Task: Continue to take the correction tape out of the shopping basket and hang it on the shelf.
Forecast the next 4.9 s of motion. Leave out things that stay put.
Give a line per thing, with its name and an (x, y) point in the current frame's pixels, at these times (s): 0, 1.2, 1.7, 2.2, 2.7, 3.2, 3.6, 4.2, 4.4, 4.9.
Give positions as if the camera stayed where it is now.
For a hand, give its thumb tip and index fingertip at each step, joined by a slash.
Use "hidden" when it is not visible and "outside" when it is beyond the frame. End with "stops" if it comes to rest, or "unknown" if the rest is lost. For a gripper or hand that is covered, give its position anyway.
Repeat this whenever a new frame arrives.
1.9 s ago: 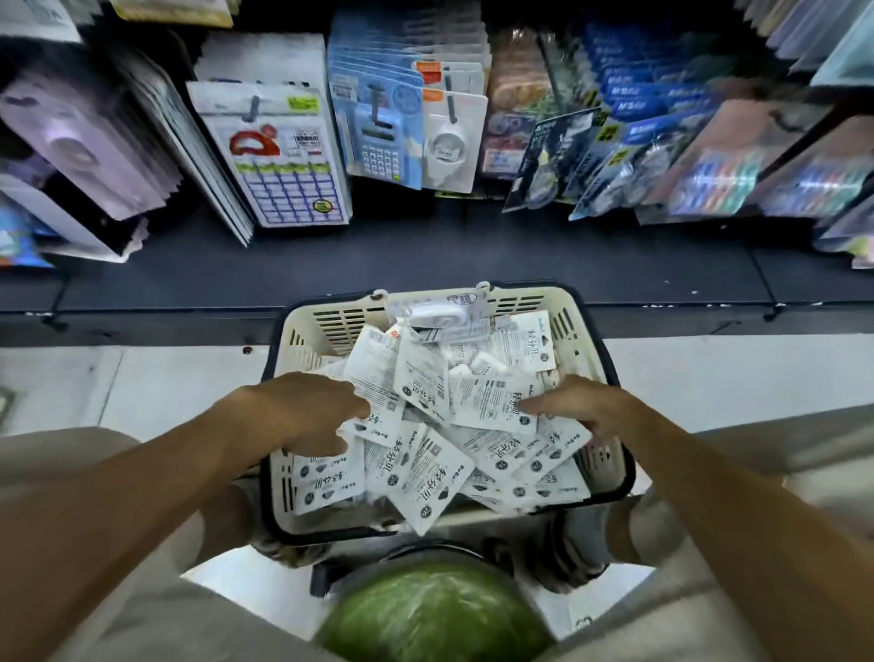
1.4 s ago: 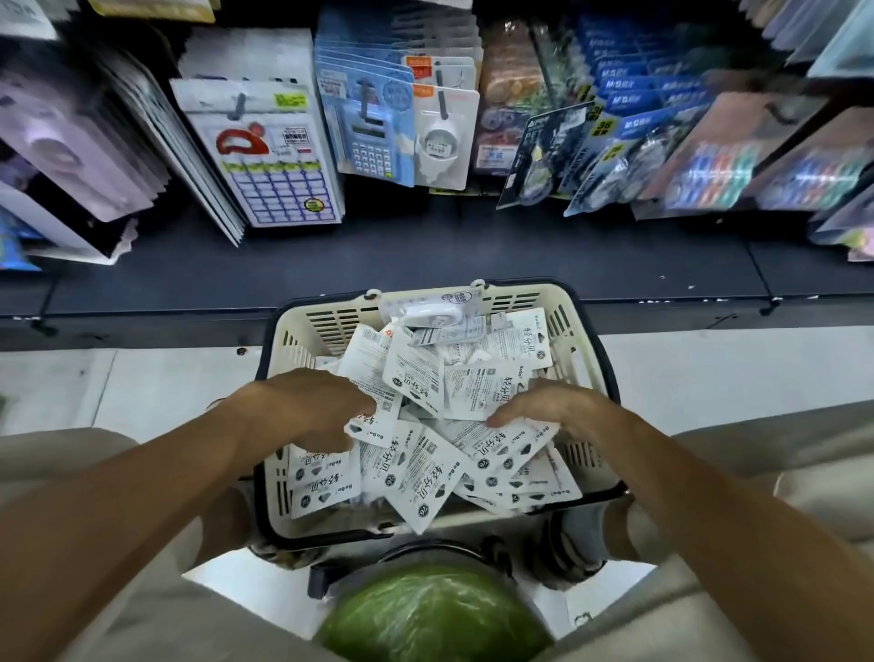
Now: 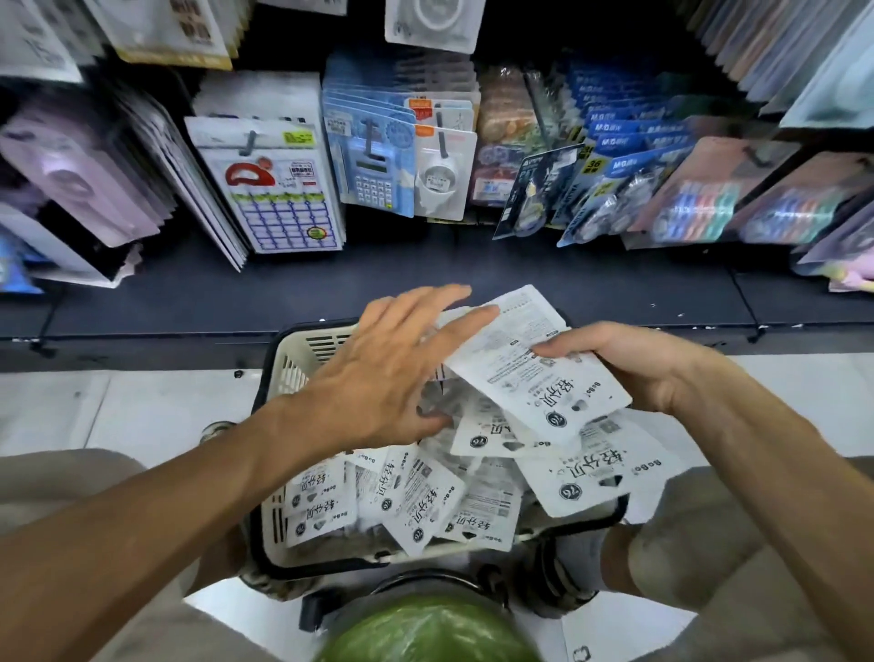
white correction tape pack: (590, 461) (543, 379) (496, 310) (442, 171) outside outside outside outside outside hidden
bunch of white correction tape packs: (535, 363) (472, 351) (419, 360) (430, 338) (282, 11) (322, 9) (361, 32) outside outside outside
left hand: (461, 422)/(491, 305) (472, 369)/(484, 339) (427, 326)/(426, 338) (409, 261)/(397, 271) outside outside outside outside outside outside
right hand: (534, 361)/(514, 373) (487, 352)/(467, 388) (506, 288)/(454, 343) (492, 256)/(484, 270) outside/(564, 24) outside (463, 64)/(448, 40) outside outside outside

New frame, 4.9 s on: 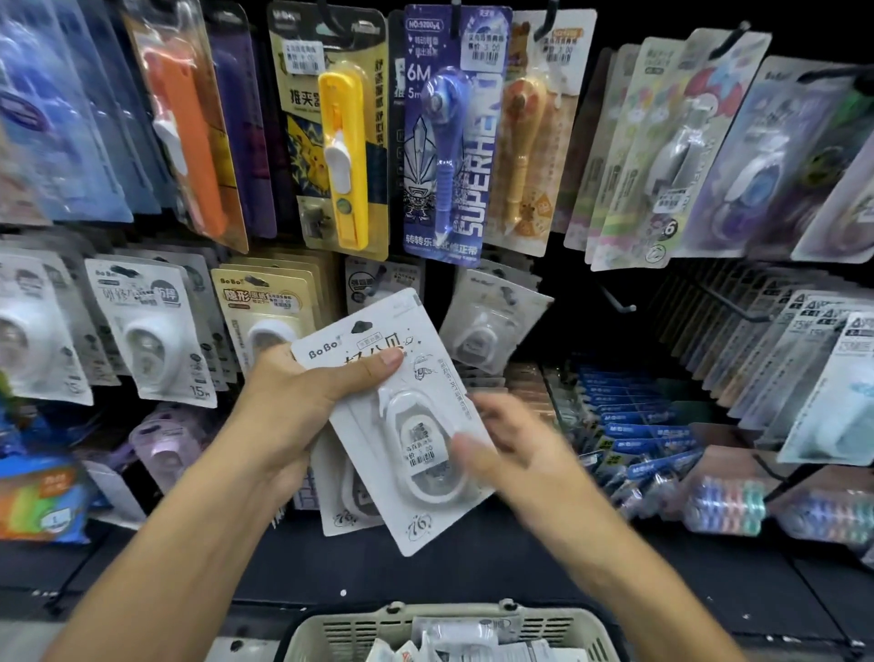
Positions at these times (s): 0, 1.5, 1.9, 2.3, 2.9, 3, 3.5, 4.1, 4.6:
bunch of white correction tape packs: (399, 423) (516, 389) (493, 323) (488, 315) (468, 316) (464, 314) (475, 317) hidden hidden
left hand: (396, 368)/(390, 351) (343, 371)/(326, 316) (352, 380)/(327, 313) (346, 391)/(327, 325) (343, 396)/(324, 339) (343, 395)/(323, 337) (398, 641)/(410, 588) outside outside
right hand: (445, 447)/(457, 401) (537, 415)/(540, 389) (510, 374)/(498, 324) (517, 282)/(496, 293) (490, 288)/(478, 286) (483, 294)/(476, 287) (495, 581)/(488, 591) outside outside

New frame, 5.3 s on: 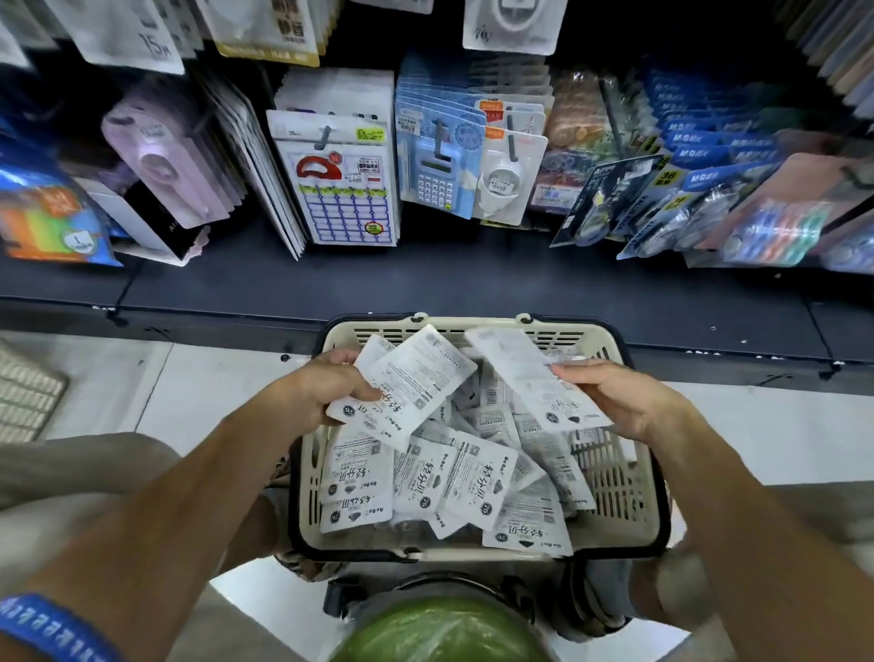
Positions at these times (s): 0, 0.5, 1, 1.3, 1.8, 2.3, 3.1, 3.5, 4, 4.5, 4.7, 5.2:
stack of white correction tape packs: (407, 385) (441, 398) (457, 393) (446, 394) (463, 343) (456, 304) (413, 354) (407, 361) (398, 366) (407, 389) (394, 368) (388, 261)
white correction tape pack: hidden hidden hidden hidden hidden hidden (457, 390) (470, 364) (449, 400) (407, 389) (392, 369) (381, 268)
left hand: (379, 401)/(380, 369) (391, 427)/(435, 360) (443, 367)/(449, 385) (417, 340)/(439, 372) (423, 367)/(436, 333) (454, 345)/(418, 282) (429, 392)/(398, 342) (427, 388)/(397, 348) (424, 374)/(393, 343) (431, 402)/(423, 375) (417, 378)/(402, 354) (408, 274)/(402, 259)
right hand: (544, 375)/(529, 378) (461, 424)/(462, 423) (493, 414)/(484, 374) (473, 465)/(462, 375) (440, 376)/(483, 332) (447, 329)/(453, 300) (501, 366)/(483, 374) (489, 354)/(485, 356) (476, 371)/(472, 376) (453, 383)/(450, 391) (463, 474)/(434, 443) (510, 302)/(510, 298)

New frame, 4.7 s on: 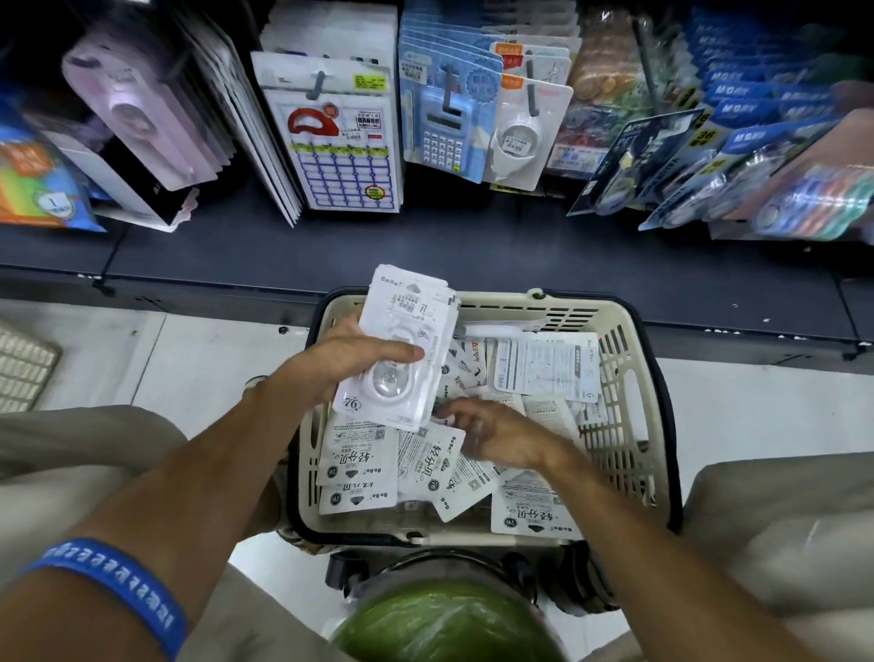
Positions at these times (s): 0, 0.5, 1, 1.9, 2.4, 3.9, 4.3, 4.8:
stack of white correction tape packs: (397, 348) (390, 235) outside outside outside outside outside outside
white correction tape pack: (395, 349) (383, 239) outside outside outside outside outside hidden
white correction tape pack: hidden (514, 307) outside outside outside outside hidden hidden
left hand: (422, 358)/(406, 332) (413, 246)/(407, 228) outside outside outside outside outside outside
right hand: (468, 456)/(438, 424) (526, 278)/(525, 274) outside outside outside outside outside outside

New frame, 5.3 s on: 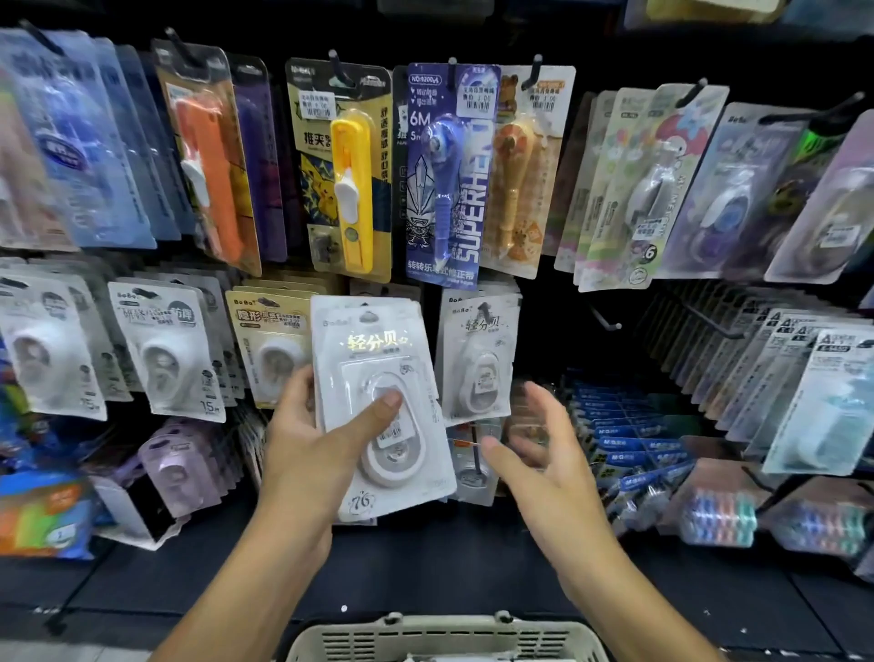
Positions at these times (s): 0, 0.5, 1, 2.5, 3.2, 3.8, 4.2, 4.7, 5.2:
stack of white correction tape packs: (382, 405) (379, 390) (373, 388) (489, 384) (507, 401) (461, 345) (478, 319) stops
white correction tape pack: (382, 405) (510, 395) (462, 296) (462, 296) (462, 296) hidden hidden hidden hidden
left hand: (401, 409)/(365, 366) (380, 398)/(373, 368) (374, 403)/(372, 358) (361, 404)/(332, 320) (380, 405)/(350, 324) (383, 409)/(354, 330) (398, 437)/(392, 383) outside outside
right hand: (469, 438)/(500, 380) (522, 404)/(528, 386) (452, 454)/(487, 375) (481, 396)/(494, 326) (494, 401)/(515, 324) (492, 384)/(490, 316) (475, 397)/(464, 336) outside outside

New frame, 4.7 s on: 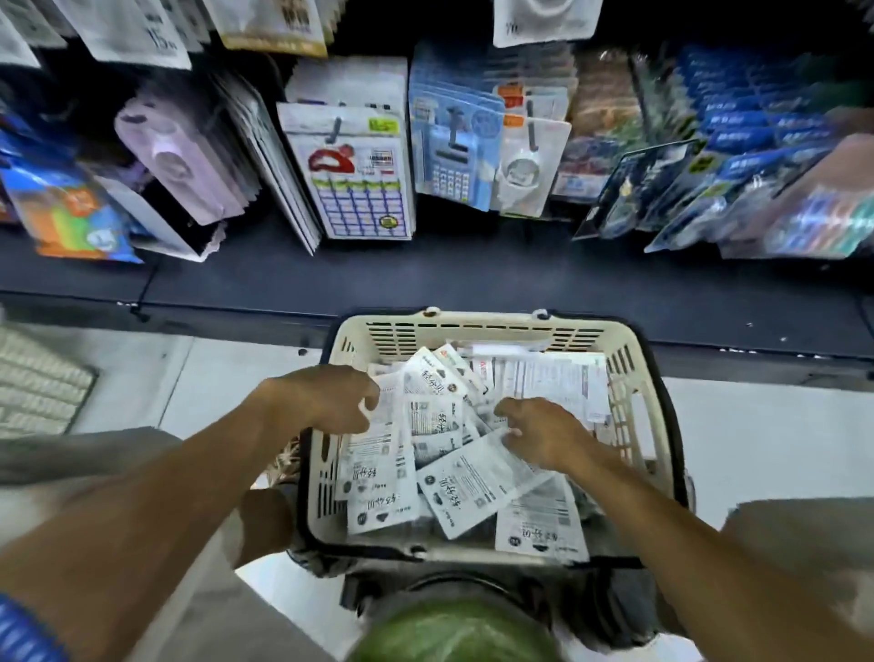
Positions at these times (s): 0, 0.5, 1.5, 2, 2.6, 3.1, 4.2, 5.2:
pink correction tape pack: hidden hidden (485, 228) outside outside outside stops
white correction tape pack: hidden (417, 377) (459, 241) (498, 113) (515, 77) (555, 74) outside (532, 3)
left hand: (365, 423)/(373, 408) (390, 405)/(396, 397) (488, 269)/(469, 230) outside outside outside outside (408, 441)/(427, 411)
right hand: (505, 433)/(495, 411) (412, 401)/(429, 389) (554, 161)/(539, 171) outside outside outside outside (569, 415)/(598, 391)

